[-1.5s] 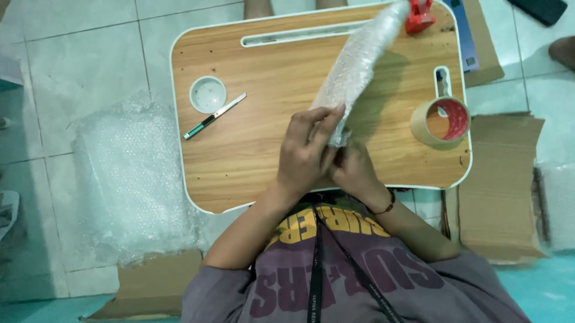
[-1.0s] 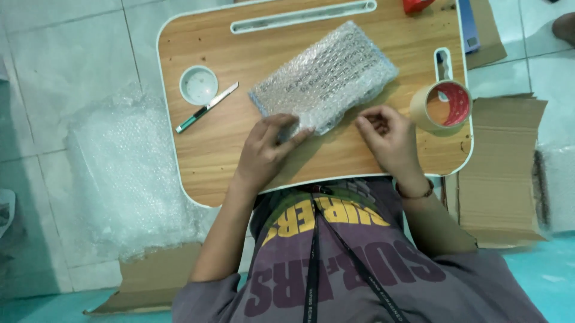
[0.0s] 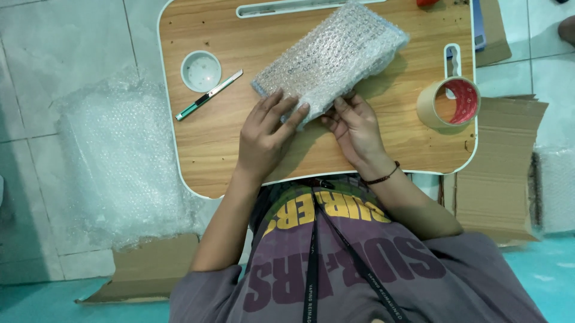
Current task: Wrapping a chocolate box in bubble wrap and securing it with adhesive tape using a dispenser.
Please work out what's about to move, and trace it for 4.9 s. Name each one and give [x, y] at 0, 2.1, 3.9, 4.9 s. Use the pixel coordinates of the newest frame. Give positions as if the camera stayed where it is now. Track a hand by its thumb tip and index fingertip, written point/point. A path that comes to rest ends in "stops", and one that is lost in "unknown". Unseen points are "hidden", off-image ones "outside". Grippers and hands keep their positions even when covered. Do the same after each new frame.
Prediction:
bubble-wrapped chocolate box: [330, 61] [324, 65] [314, 64] [340, 59]
red tape dispenser: [427, 3] [404, 3] [453, 27] [453, 27]
left hand: [301, 119]/[310, 105] [285, 125]/[278, 94] [281, 120]/[271, 89] [342, 120]/[321, 97]
right hand: [338, 99]/[338, 94] [404, 20]/outside unknown

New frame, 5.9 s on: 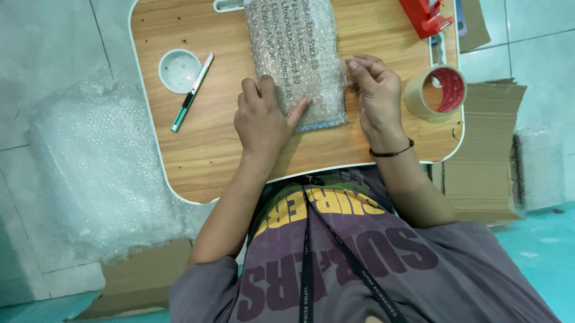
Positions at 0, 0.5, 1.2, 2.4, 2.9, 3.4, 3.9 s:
bubble-wrapped chocolate box: [298, 58] [297, 59] [304, 58] [301, 54] [306, 55] [314, 66] [291, 51]
left hand: [307, 97]/[267, 82] [309, 99]/[254, 64] [296, 94]/[268, 69] [294, 97]/[263, 68] [294, 103]/[262, 70] [292, 102]/[268, 64] [285, 92]/[254, 60]
right hand: [353, 64]/[349, 63] [354, 70]/[355, 63] [369, 64]/[362, 53] [365, 62]/[362, 57] [358, 72]/[345, 70] [350, 75]/[334, 71] [341, 86]/[330, 100]

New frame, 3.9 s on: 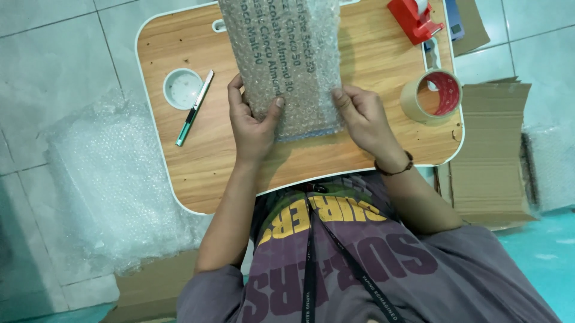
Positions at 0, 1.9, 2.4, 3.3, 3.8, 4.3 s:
bubble-wrapped chocolate box: [286, 61] [284, 61] [293, 61] [308, 79] [294, 63] [295, 63]
left hand: [281, 100]/[250, 71] [274, 101]/[245, 73] [278, 110]/[253, 76] [286, 122]/[276, 80] [280, 116]/[257, 77] [281, 114]/[255, 78]
right hand: [336, 92]/[326, 106] outside [390, 5]/outside [354, 39]/[331, 19] [394, 22]/[395, 11] [385, 21]/outside

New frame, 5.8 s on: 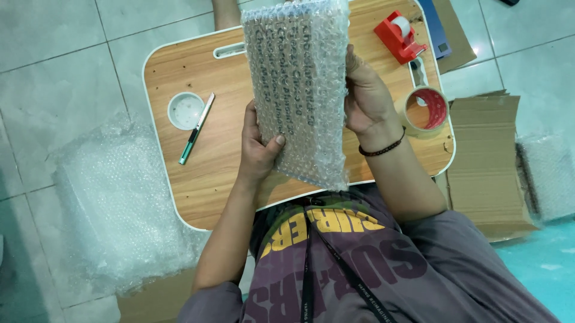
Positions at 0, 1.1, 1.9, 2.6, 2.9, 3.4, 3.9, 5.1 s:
bubble-wrapped chocolate box: [298, 92] [302, 84] [299, 109] [283, 121] [290, 116] [283, 117] [281, 111] [294, 144]
left hand: [284, 138]/[266, 96] [282, 120]/[263, 89] [205, 107]/[204, 96] [245, 127]/[239, 104] [257, 161]/[251, 134] [253, 157]/[252, 126] [245, 140]/[246, 115] [249, 123]/[245, 132]
right hand: [348, 52]/[328, 54] [352, 46]/[338, 34] [372, 114]/[364, 111] [355, 129]/[364, 133] [333, 157]/[314, 113] [342, 130]/[315, 101] [343, 116]/[320, 91] [329, 116]/[328, 111]

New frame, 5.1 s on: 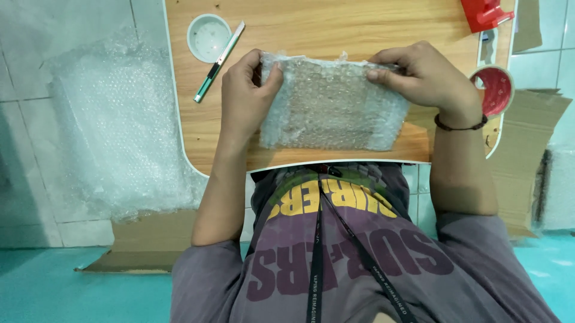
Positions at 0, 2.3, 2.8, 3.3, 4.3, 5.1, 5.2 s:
bubble-wrapped chocolate box: [332, 102] [344, 94] [344, 94] [344, 94] [340, 109] [336, 104] [336, 104]
strip of clear tape: hidden hidden hidden outside [374, 79] [346, 94] [346, 98]
left hand: [278, 67]/[271, 77] [259, 53]/[267, 55] [256, 57]/[264, 61] [249, 59]/[254, 58] [284, 85]/[274, 44] [346, 104]/[339, 98] [348, 111]/[341, 109]
right hand: [371, 76]/[371, 70] outside unknown

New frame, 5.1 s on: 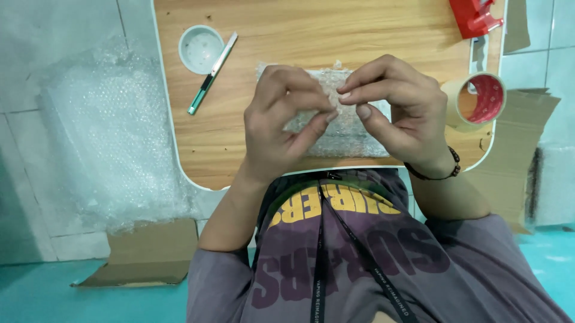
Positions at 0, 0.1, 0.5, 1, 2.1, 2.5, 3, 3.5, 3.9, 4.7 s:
strip of clear tape: [337, 104] [337, 109] [350, 129] [352, 140] [356, 125] [354, 115] [355, 116] [356, 120] [362, 124] [355, 93]
left hand: [338, 114]/[330, 109] [339, 121]/[333, 120] [340, 136]/[339, 140] [347, 138]/[345, 148] [359, 128]/[341, 118] [359, 115]/[336, 107] [358, 112]/[341, 112] [360, 115]/[348, 119] [364, 120]/[354, 127] [336, 97]/[330, 96]
right hand: [356, 109]/[346, 102] [362, 110]/[355, 90] [378, 132]/[380, 112] [356, 151]/[365, 127] [344, 141]/[363, 128] [345, 132]/[361, 117] [352, 120]/[361, 119] [355, 121]/[366, 122] [369, 119]/[373, 123] [385, 84]/[410, 69]

